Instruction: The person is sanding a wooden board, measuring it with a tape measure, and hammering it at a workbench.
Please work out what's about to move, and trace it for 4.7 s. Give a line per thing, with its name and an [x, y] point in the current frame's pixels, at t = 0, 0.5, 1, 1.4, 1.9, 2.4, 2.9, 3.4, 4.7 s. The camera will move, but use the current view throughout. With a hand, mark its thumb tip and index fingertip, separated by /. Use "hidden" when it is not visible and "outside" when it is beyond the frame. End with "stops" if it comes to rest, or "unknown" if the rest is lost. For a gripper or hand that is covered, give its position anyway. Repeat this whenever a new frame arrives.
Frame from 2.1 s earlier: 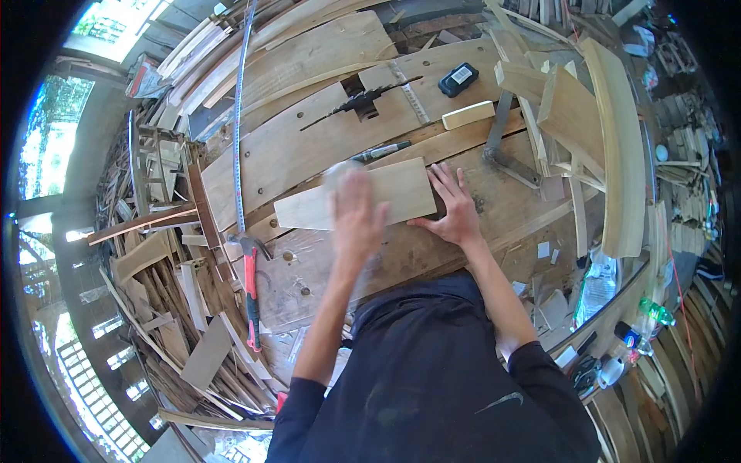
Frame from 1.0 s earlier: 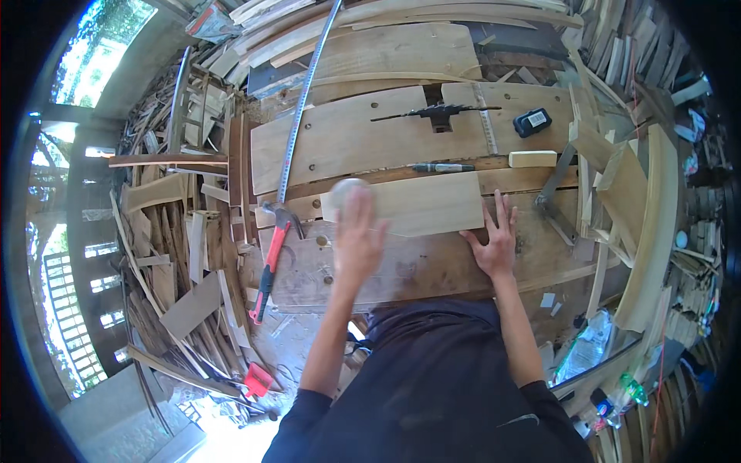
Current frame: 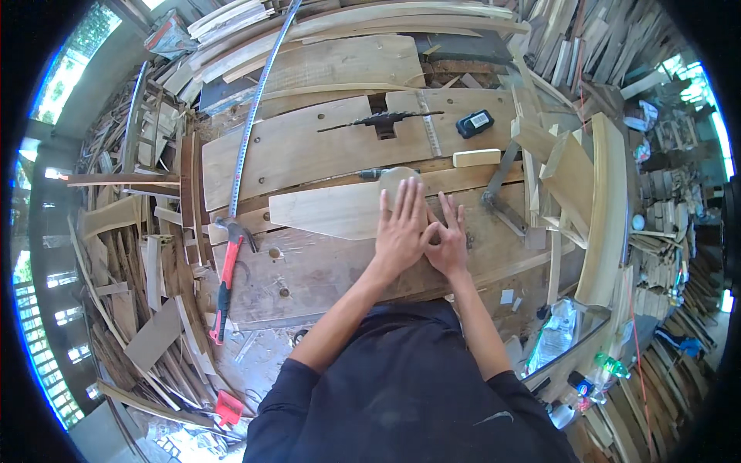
round sanding disc: [401, 188] [306, 201] [301, 204] [411, 218] [397, 191] [294, 197] [302, 206] [368, 211] [388, 179]
left hand: [437, 223]/[419, 182] [352, 219]/[320, 192] [338, 227]/[316, 196] [431, 243]/[421, 207] [428, 230]/[410, 189] [331, 217]/[310, 187] [333, 230]/[317, 198] [390, 249]/[380, 211] [422, 217]/[405, 178]
right hand: [413, 234]/[425, 203] [414, 235]/[427, 203] [415, 237]/[432, 206] [407, 234]/[430, 179] [396, 229]/[419, 173] [390, 233]/[420, 175] [390, 237]/[425, 171] [389, 235]/[423, 172] [398, 223]/[424, 173]

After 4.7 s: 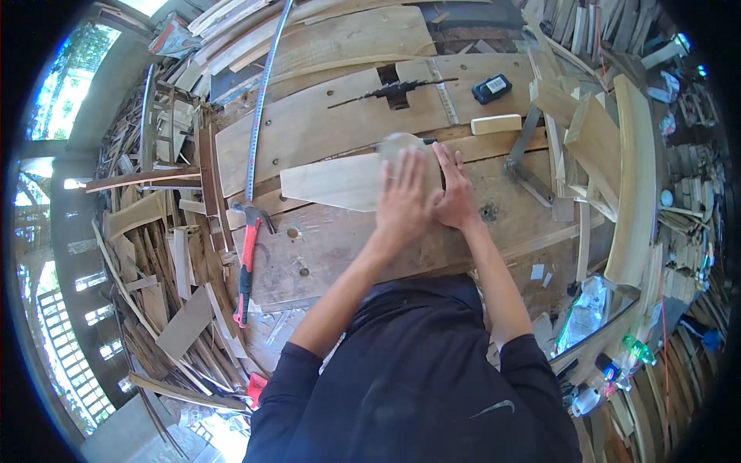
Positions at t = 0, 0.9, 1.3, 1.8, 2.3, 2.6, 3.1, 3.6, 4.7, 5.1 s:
tapered pale wooden board: [361, 181] [365, 181] [363, 179] [360, 181] [365, 180] [362, 181] [362, 180] [362, 179] [364, 178] [392, 183]
round sanding disc: [402, 154] [348, 178] [413, 182] [305, 170] [302, 177] [417, 183] [306, 165] [298, 163] [398, 185] [446, 158]
left hand: [440, 191]/[420, 152] [379, 209]/[367, 176] [434, 207]/[425, 171] [341, 182]/[321, 159] [331, 193]/[317, 168] [436, 205]/[430, 176] [338, 177]/[325, 155] [327, 175]/[315, 154] [341, 210]/[295, 160] [362, 223]/[335, 190]
right hand: [416, 198]/[439, 146] [409, 210]/[441, 145] [414, 202]/[440, 144] [405, 209]/[435, 143] [409, 209]/[439, 143] [411, 205]/[437, 145] [407, 208]/[436, 143] [408, 207]/[438, 143] [389, 221]/[392, 164] [428, 172]/[422, 151]

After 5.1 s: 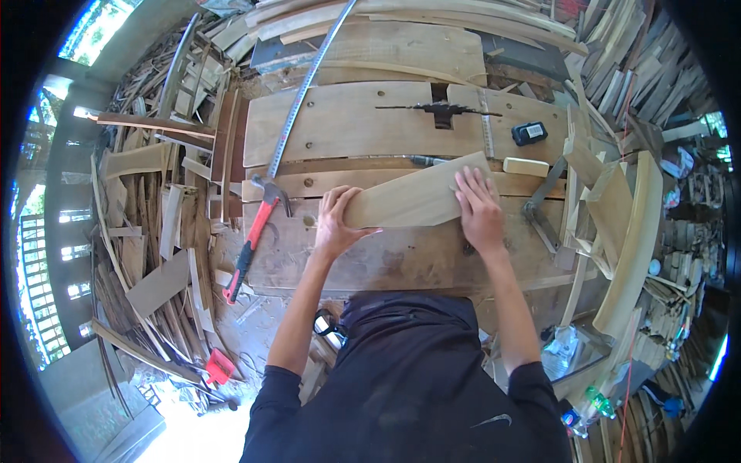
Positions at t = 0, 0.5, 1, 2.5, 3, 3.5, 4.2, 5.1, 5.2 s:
round sanding disc: [474, 186] [479, 175] [480, 172] [460, 196] [376, 198] [404, 183] [376, 209] [495, 180] [491, 178]
left hand: [377, 229]/[360, 190] [373, 230]/[357, 197] [372, 230]/[356, 196] [365, 228]/[350, 196] [367, 226]/[351, 195] [366, 226]/[351, 194] [355, 226]/[341, 196] [362, 223]/[348, 192] [362, 223]/[348, 192]
right hand: [454, 195]/[453, 174] [468, 178]/[467, 163] [467, 179]/[467, 162] [453, 204]/[449, 186] [370, 222]/[363, 205] [394, 203]/[393, 180] [368, 233]/[359, 214] [476, 187]/[475, 171] [466, 184]/[467, 168]

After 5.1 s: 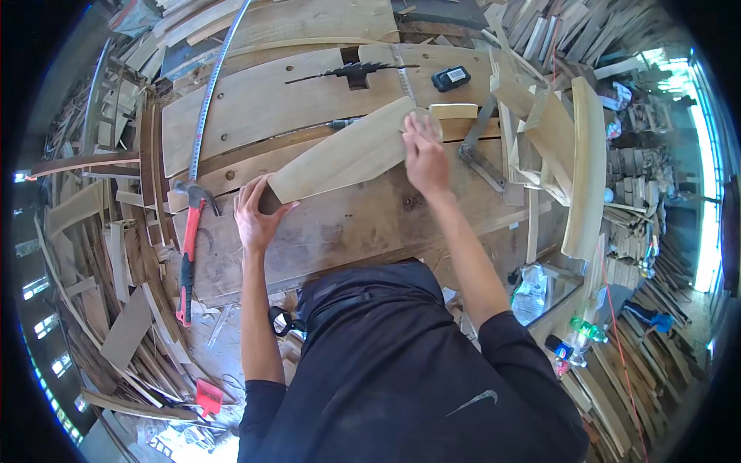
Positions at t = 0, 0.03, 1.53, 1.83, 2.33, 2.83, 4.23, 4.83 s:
round sanding disc: [421, 128] [416, 128] [325, 147] [386, 114] [403, 108] [330, 146] [402, 121] [379, 143]
right hand: [402, 139]/[398, 124] [391, 138]/[390, 123] [325, 165]/[322, 161] [369, 121]/[371, 112] [386, 114]/[383, 113] [326, 167]/[321, 161] [387, 130]/[381, 122] [367, 152]/[362, 137]

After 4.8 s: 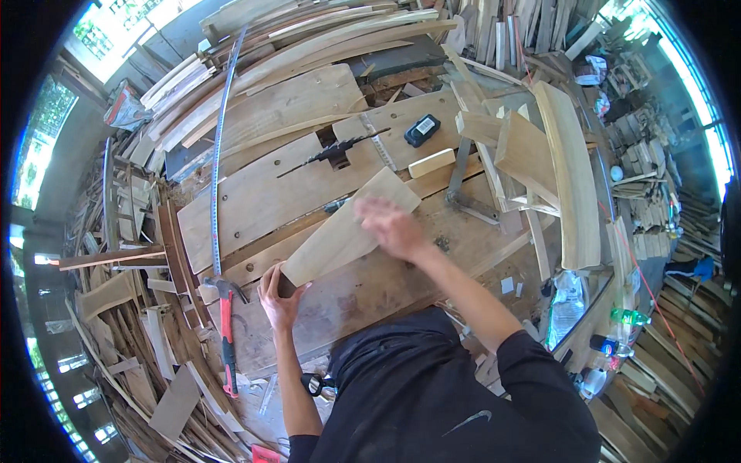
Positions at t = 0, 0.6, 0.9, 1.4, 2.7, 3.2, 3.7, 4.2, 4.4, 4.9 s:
round sanding disc: [373, 212] [358, 235] [382, 197] [387, 172] [341, 223] [311, 252] [376, 208] [399, 182] [328, 222] [370, 175]
right hand: [364, 223]/[357, 210] [354, 245]/[346, 232] [365, 211]/[363, 195] [371, 187]/[366, 179] [339, 238]/[331, 224] [311, 270]/[303, 257] [366, 221]/[361, 207] [383, 193]/[380, 178] [324, 238]/[319, 220] [353, 193]/[351, 179]

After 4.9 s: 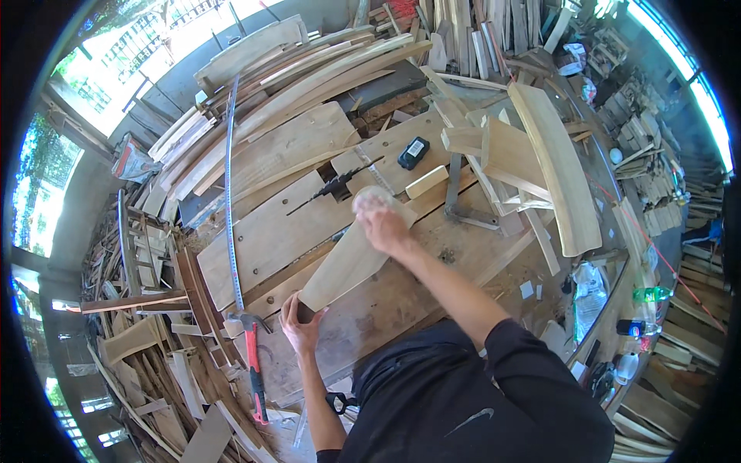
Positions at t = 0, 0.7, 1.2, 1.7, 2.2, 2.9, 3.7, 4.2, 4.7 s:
tapered pale wooden board: [359, 255] [358, 256] [358, 252] [357, 254] [358, 255] [357, 255] [361, 253] [350, 281] [338, 291]
round sanding disc: [372, 204] [380, 237] [383, 206] [380, 231] [352, 269] [367, 259] [430, 212] [421, 227] [421, 227]
left hand: [325, 310]/[299, 293] [323, 312]/[299, 295] [325, 309]/[299, 292] [325, 312]/[298, 295] [325, 313]/[298, 297] [324, 313]/[299, 296] [326, 310]/[301, 293] [316, 341]/[293, 322] [249, 274]/[232, 267]
right hand: [358, 222]/[355, 210] [369, 250]/[363, 235] [368, 221]/[364, 209] [371, 242]/[366, 231] [350, 282]/[339, 267] [364, 273]/[353, 260] [418, 224]/[414, 208] [428, 247]/[421, 233] [389, 277]/[383, 253]

